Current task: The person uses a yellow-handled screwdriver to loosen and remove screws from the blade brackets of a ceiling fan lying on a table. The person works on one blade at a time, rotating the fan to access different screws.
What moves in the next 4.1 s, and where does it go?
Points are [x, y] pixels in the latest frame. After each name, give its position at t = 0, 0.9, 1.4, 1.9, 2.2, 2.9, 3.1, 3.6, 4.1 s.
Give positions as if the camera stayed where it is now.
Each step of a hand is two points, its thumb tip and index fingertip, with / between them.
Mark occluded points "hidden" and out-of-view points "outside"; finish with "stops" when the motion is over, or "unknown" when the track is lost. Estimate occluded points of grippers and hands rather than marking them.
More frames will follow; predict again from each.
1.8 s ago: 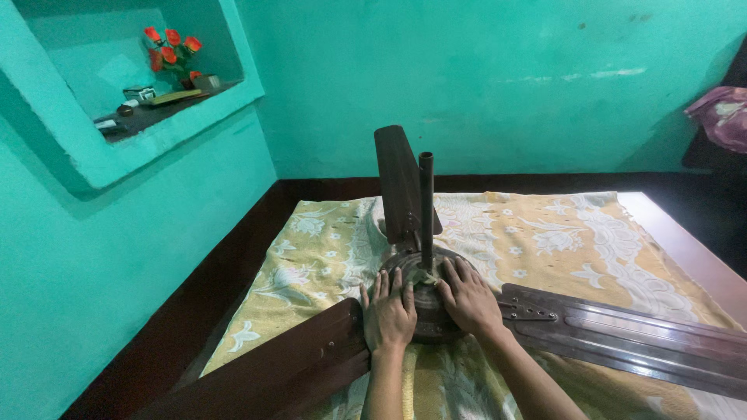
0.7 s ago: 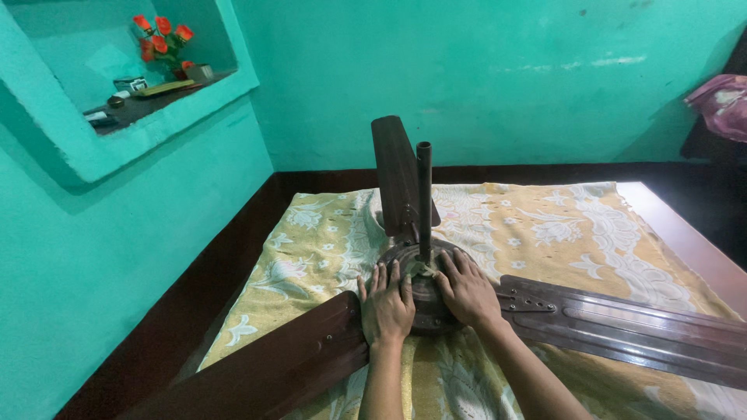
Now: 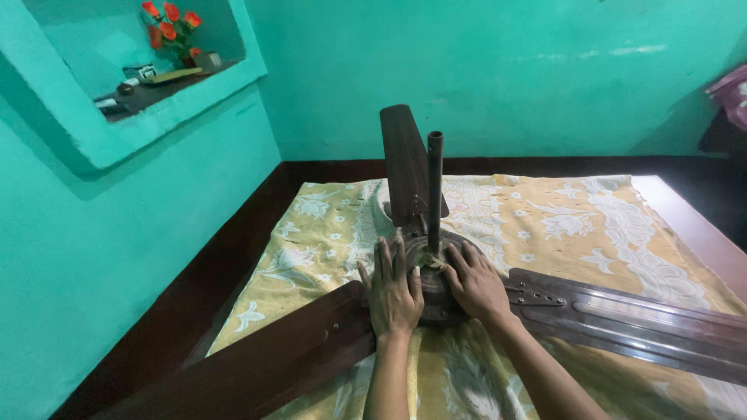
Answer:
yellow-handled screwdriver: hidden hidden hidden hidden [572, 338] [539, 248] [518, 233] [517, 223] [509, 215]
left hand: [415, 267]/[396, 237] [511, 276]/[496, 250] [513, 281]/[498, 260] [505, 282]/[495, 260] [475, 290]/[488, 256] [426, 257]/[389, 232] [433, 252]/[387, 233] [458, 271]/[413, 238] [454, 270]/[418, 247]
right hand: [447, 268]/[454, 243] [528, 330]/[522, 284] [555, 357]/[547, 337] [557, 340]/[553, 321] [531, 323]/[527, 301] [536, 258]/[545, 223] [517, 230]/[533, 205] [521, 222]/[553, 175] [514, 217]/[536, 166]

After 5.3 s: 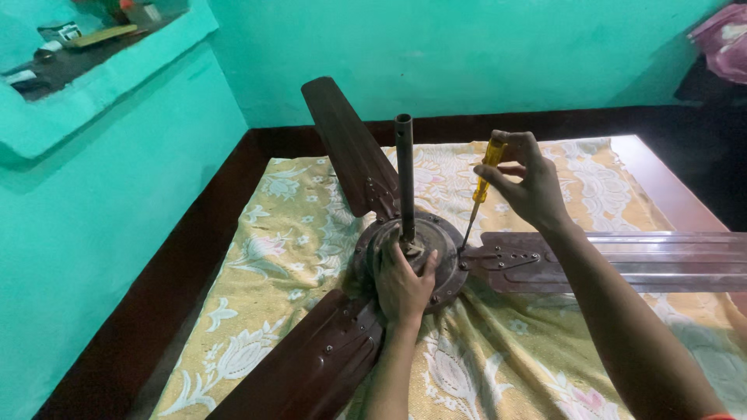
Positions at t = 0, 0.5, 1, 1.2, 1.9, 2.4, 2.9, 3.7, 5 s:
yellow-handled screwdriver: [481, 194] [475, 194] [480, 193] [480, 200] [467, 199] [463, 197] [462, 197] [473, 197] [476, 192]
left hand: [435, 249]/[394, 231] [479, 214]/[459, 173] [493, 190]/[485, 176] [492, 196]/[481, 180] [482, 190]/[465, 188] [457, 193]/[461, 176] [472, 191]/[459, 184] [479, 202]/[471, 188] [489, 195]/[468, 167]
right hand: [481, 169]/[497, 139] [480, 153]/[486, 140] [478, 159]/[486, 141] [472, 158]/[473, 140] [463, 157]/[460, 133] [445, 159]/[454, 150] [456, 155]/[463, 148] [479, 149]/[482, 132] [472, 139]/[480, 127]

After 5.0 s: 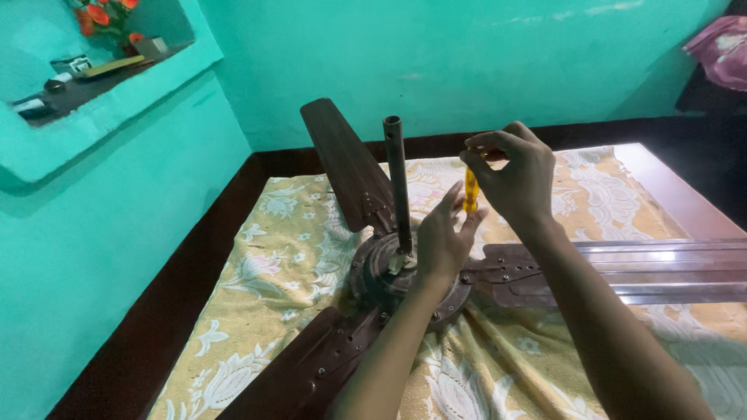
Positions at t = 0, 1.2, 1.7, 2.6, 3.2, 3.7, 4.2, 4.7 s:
yellow-handled screwdriver: [470, 207] [474, 216] [478, 212] [473, 210] [473, 212] [475, 213] [485, 210] [475, 209]
left hand: [484, 209]/[462, 181] [489, 188]/[481, 175] [481, 186]/[476, 168] [481, 191]/[466, 184] [491, 205]/[474, 196] [490, 207]/[467, 198] [500, 209]/[482, 208] [479, 207]/[476, 193]
right hand: [462, 152]/[470, 139] [456, 167]/[480, 159] [474, 163]/[473, 149] [464, 175]/[478, 171] [472, 179]/[468, 162] [470, 178]/[467, 164] [479, 176]/[483, 159] [471, 191]/[467, 165]

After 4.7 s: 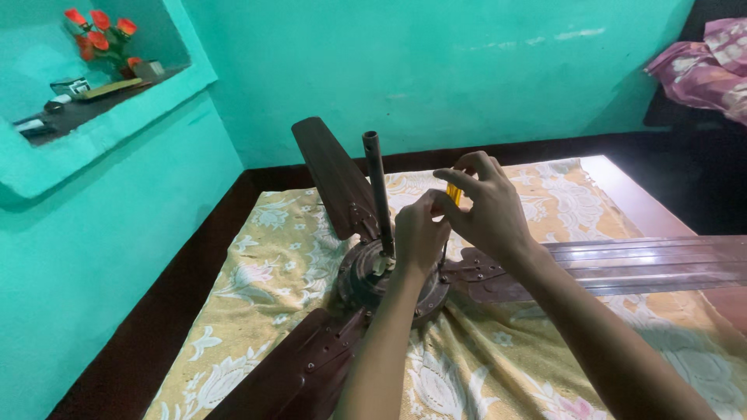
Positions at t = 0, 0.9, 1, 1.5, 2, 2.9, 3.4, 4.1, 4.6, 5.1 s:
yellow-handled screwdriver: [449, 212] [450, 219] [450, 219] [424, 218] [427, 261] [427, 268] [429, 271] [426, 269] [415, 272] [425, 279]
left hand: [454, 211]/[451, 198] [458, 212]/[457, 195] [460, 213]/[458, 195] [436, 202]/[423, 184] [425, 231]/[428, 236] [426, 239]/[421, 241] [429, 244]/[415, 237] [429, 249]/[414, 239] [413, 246]/[416, 239] [427, 249]/[420, 242]
right hand: [444, 195]/[440, 172] [447, 189]/[448, 161] [448, 192]/[448, 169] [446, 266]/[452, 265] [445, 264]/[438, 257] [444, 268]/[446, 260] [442, 260]/[450, 258] [441, 258]/[446, 257] [439, 262]/[435, 249] [468, 249]/[467, 245]

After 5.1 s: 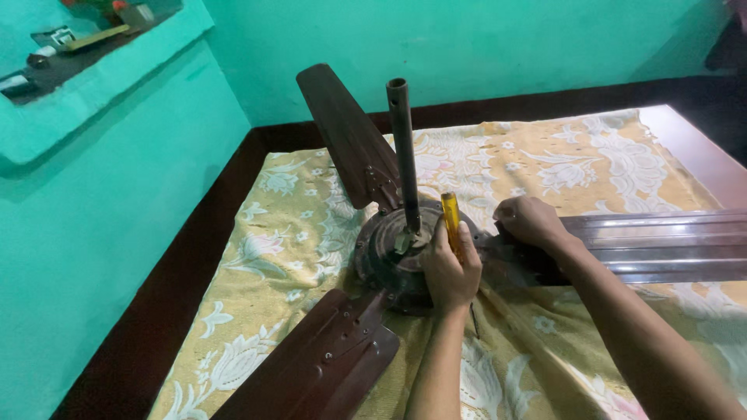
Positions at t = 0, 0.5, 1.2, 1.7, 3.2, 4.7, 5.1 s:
yellow-handled screwdriver: [459, 257] [454, 249] [494, 201] [497, 192] [486, 190] [509, 199] [502, 192]
left hand: [463, 223]/[454, 214] [455, 218]/[449, 206] [506, 187]/[492, 150] [509, 172]/[499, 143] [495, 164]/[485, 137] [499, 187]/[493, 171] [518, 196]/[516, 154]
right hand: [502, 218]/[500, 214] [484, 235]/[461, 208] [495, 206]/[505, 126] [494, 190]/[502, 118] [490, 182]/[484, 123] [517, 142]/[545, 111] [498, 143]/[520, 128]

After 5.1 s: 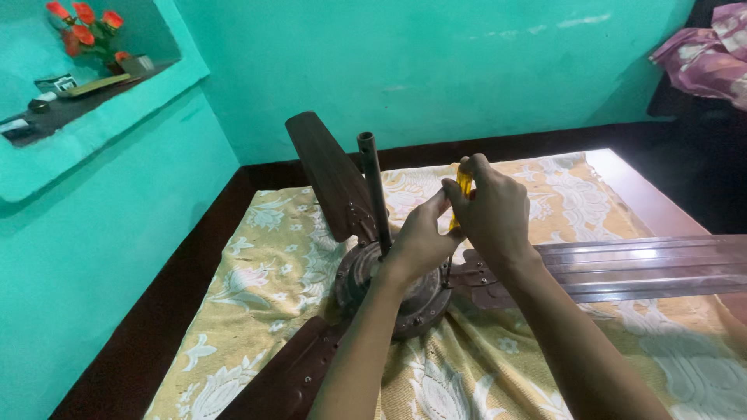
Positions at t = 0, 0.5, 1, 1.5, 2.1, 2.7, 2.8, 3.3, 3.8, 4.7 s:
yellow-handled screwdriver: [455, 223] [445, 223] [427, 222] [425, 229] [459, 228] [454, 224] [453, 224] [439, 229] [432, 225] [465, 235]
left hand: [469, 227]/[466, 190] [444, 219]/[449, 211] [435, 214]/[428, 212] [429, 227]/[426, 219] [417, 258]/[402, 237] [396, 258]/[386, 255] [396, 258]/[386, 252] [393, 256]/[390, 251] [390, 254]/[385, 245] [392, 254]/[385, 246]
right hand: [448, 181]/[466, 168] [434, 189]/[450, 173] [407, 191]/[423, 177] [407, 198]/[418, 182] [473, 146]/[472, 174] [467, 150]/[467, 178] [473, 148]/[470, 175] [437, 172]/[449, 190] [427, 163]/[434, 163] [494, 179]/[488, 176]

